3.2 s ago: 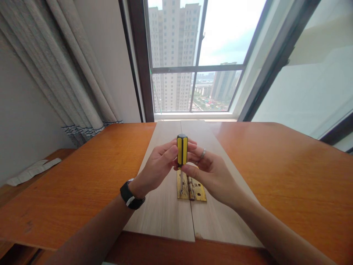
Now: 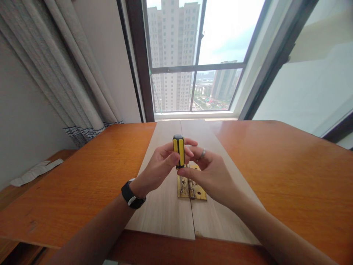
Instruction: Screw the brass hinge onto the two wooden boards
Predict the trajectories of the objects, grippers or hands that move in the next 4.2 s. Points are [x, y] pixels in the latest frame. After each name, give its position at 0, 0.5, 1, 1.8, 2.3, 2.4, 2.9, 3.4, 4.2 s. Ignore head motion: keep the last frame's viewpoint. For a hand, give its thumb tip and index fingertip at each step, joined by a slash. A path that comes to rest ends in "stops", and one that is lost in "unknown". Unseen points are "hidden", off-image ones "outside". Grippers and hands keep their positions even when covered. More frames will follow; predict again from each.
left hand: [180, 152]/[192, 159] [185, 158]/[192, 157] [183, 156]/[189, 155] [192, 163]/[192, 149] [183, 152]/[194, 157] [186, 158]/[192, 156] [179, 149]/[195, 153] [186, 158]/[194, 156] [178, 149]/[193, 152]
right hand: [175, 172]/[175, 160] [175, 170]/[174, 158] [175, 170]/[171, 153] [180, 163]/[174, 148] [185, 160]/[176, 148] [182, 167]/[176, 149] [177, 166]/[179, 140] [176, 171]/[176, 149] [179, 167]/[179, 145]

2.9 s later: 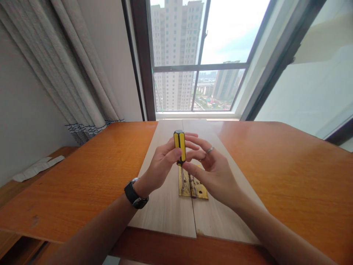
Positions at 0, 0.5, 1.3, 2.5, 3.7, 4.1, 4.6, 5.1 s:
left hand: [183, 147]/[198, 152] [190, 156]/[197, 155] [182, 147]/[197, 150] [194, 160]/[194, 150] [187, 151]/[202, 152] [194, 157]/[192, 154] [186, 150]/[194, 155] [190, 152]/[197, 155]
right hand: [180, 164]/[182, 139] [179, 169]/[180, 148] [182, 166]/[182, 144] [185, 165]/[182, 143] [184, 164]/[187, 138] [184, 165]/[183, 142] stops

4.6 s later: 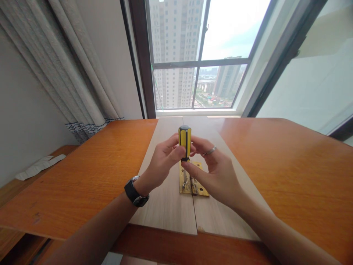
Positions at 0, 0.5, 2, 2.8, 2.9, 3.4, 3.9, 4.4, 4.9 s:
yellow and black screwdriver: [185, 155] [186, 153] [212, 148] [212, 147] [213, 147] [210, 149] [208, 151] [208, 150] [210, 148]
small metal screw: [184, 186] [184, 187] [185, 188] [191, 183] [187, 163] hidden hidden hidden hidden
left hand: [185, 147]/[194, 152] [190, 149]/[197, 152] [183, 171]/[186, 177] [193, 186]/[192, 186] [187, 164]/[187, 166] [169, 155]/[170, 158] [171, 155]/[173, 149] [176, 155]/[179, 154] [177, 156]/[182, 155]
right hand: [181, 163]/[182, 137] [180, 166]/[182, 138] [210, 152]/[207, 128] [209, 153]/[206, 129] [210, 152]/[206, 129] [205, 154]/[201, 130] [204, 154]/[199, 132] [204, 153]/[199, 130] [207, 152]/[202, 129]

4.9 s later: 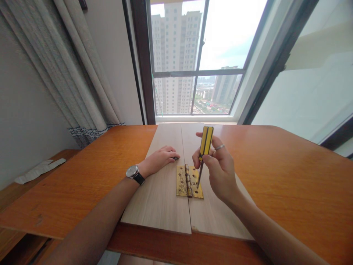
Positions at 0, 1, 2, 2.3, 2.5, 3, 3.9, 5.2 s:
yellow and black screwdriver: [204, 153] [180, 178] [176, 175] [175, 177] [174, 180] [175, 176] [184, 181] [243, 164]
brass hinge: [189, 180] [187, 184] [197, 177] [192, 181] [187, 185] [190, 180] [184, 183] [187, 180]
small pile of screws: [176, 158] [176, 159] [176, 158] [176, 159] [176, 158] [176, 159] hidden [184, 156]
left hand: [175, 161]/[180, 160] [176, 161]/[179, 160] [176, 161]/[179, 160] [175, 161]/[179, 160] [176, 161]/[179, 160] [175, 161]/[179, 160] [178, 160]/[183, 160] [184, 156]/[188, 152]
right hand: [201, 156]/[196, 136] [188, 203]/[188, 180] [197, 191]/[194, 172] [192, 196]/[189, 175] [188, 204]/[185, 179] [190, 193]/[190, 176] [184, 191]/[188, 181] [228, 158]/[235, 161]

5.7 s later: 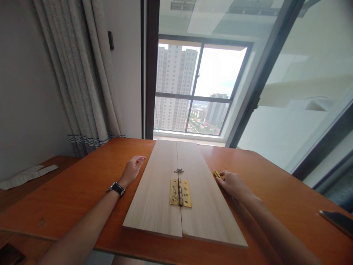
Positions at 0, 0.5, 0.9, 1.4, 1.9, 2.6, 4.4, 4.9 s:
brass hinge: [180, 192] [180, 192] [180, 192] [180, 192] [180, 192] [170, 196] [93, 187] [87, 187]
light wooden board: [159, 187] [159, 187] [159, 187] [159, 187] [158, 189] [147, 189] [69, 183] [61, 184]
light wooden board: [202, 191] [202, 191] [202, 191] [202, 191] [201, 194] [191, 194] [114, 186] [111, 183]
small pile of screws: [179, 171] [179, 171] [179, 171] [179, 171] [179, 171] [171, 172] [111, 167] [106, 166]
left hand: [143, 158]/[146, 159] [151, 168]/[152, 163] [160, 177]/[159, 168] [160, 175]/[159, 167] [159, 175]/[159, 168] [151, 177]/[152, 170] [91, 170]/[96, 165] [85, 169]/[91, 166]
right hand: [214, 177]/[217, 178] [206, 173]/[208, 166] [194, 179]/[198, 172] [194, 182]/[195, 172] [194, 183]/[195, 173] [187, 184]/[188, 175] [118, 177]/[128, 168] [143, 174]/[145, 167]

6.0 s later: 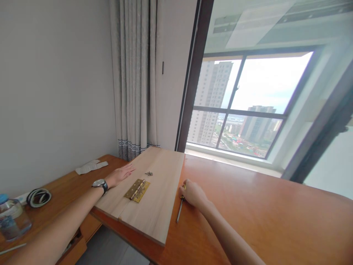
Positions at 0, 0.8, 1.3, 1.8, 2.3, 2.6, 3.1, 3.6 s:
left hand: [133, 172]/[135, 169] [151, 196]/[156, 191] unknown
right hand: [181, 189]/[183, 186] [200, 223]/[193, 218] unknown

